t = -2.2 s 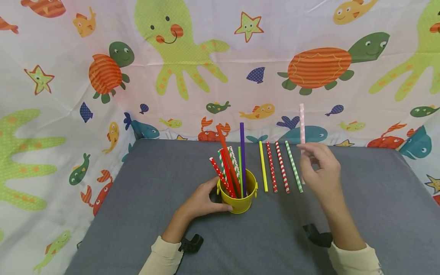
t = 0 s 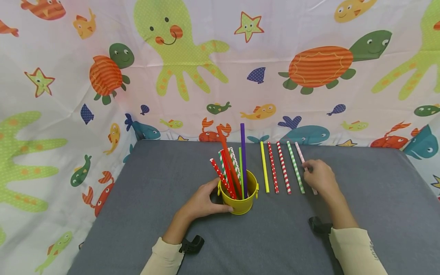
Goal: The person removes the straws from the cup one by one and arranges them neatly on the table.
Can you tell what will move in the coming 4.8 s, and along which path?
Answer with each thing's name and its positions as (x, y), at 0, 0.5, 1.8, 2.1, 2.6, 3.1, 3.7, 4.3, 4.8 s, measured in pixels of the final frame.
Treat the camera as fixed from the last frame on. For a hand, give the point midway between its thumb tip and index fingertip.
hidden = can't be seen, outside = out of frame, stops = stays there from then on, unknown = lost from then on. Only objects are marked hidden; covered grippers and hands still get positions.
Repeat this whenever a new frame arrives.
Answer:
red straw with white dots: (223, 180) (223, 180) (223, 180) (223, 180) (229, 175) (230, 180) (233, 172) (265, 153) (286, 140)
right hand: (305, 168) (304, 167) (240, 167) (222, 167) (224, 168) (231, 183) (232, 172) (262, 153) (286, 146)

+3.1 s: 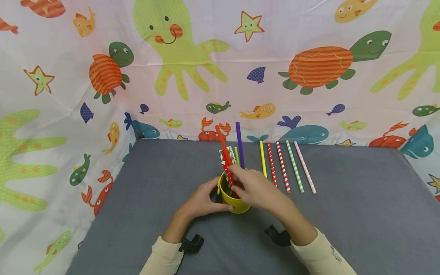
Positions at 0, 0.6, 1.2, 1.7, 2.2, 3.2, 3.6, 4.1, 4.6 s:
red straw with white dots: (230, 180) (232, 171) (265, 153) (286, 140) (310, 136) (318, 154) (319, 160) (318, 165) (317, 167)
right hand: (230, 182) (232, 172) (261, 152) (286, 146) (310, 142) (318, 156) (317, 160) (317, 165) (316, 168)

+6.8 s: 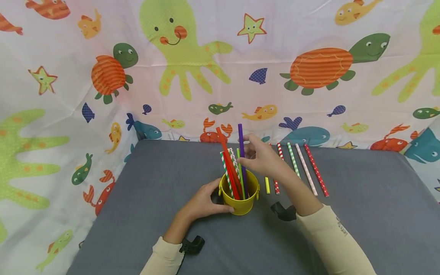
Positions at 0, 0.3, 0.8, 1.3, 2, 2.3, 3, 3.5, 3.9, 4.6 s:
long purple straw: (243, 161) (242, 163) (234, 163) (230, 164) (236, 162) (244, 153) (287, 131) (308, 139) (322, 151) (335, 166)
right hand: (240, 151) (244, 163) (237, 171) (236, 178) (239, 174) (244, 164) (283, 143) (308, 145) (323, 152) (335, 166)

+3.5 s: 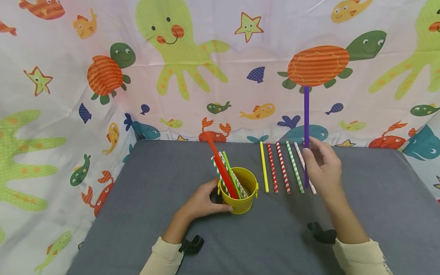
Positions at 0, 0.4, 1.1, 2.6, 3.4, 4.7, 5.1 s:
long purple straw: (307, 137) (320, 149) (333, 164) (336, 178) stops
right hand: (306, 143) (322, 150) (334, 164) (337, 176) (304, 166) (228, 185) (230, 187)

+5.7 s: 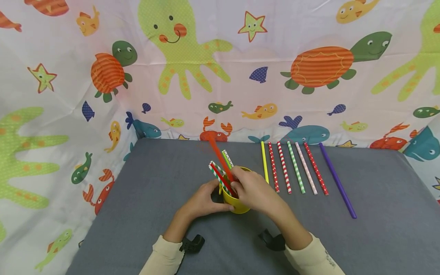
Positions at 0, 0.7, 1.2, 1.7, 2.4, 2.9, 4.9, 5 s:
long orange straw: (225, 167) (246, 144) (269, 130) (281, 138) (311, 155) (334, 164) hidden (358, 181)
right hand: (233, 183) (242, 170) (266, 158) (290, 162) (322, 171) (342, 178) unknown

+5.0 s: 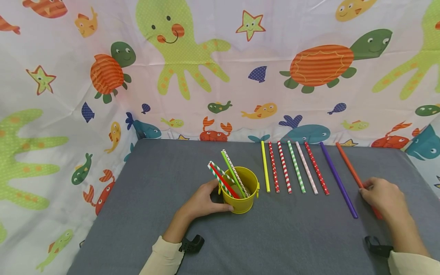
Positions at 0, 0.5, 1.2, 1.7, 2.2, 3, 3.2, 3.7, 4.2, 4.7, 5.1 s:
white straw with dark speckles: (236, 173) (236, 173) (236, 173) (236, 173) (239, 173) (239, 174) (243, 169) (275, 150) (289, 166) (281, 212) (278, 227)
right hand: (365, 190) (364, 191) (291, 163) (234, 158) (230, 161) (236, 166) (244, 158) (292, 137) (299, 147) (276, 183) (271, 195)

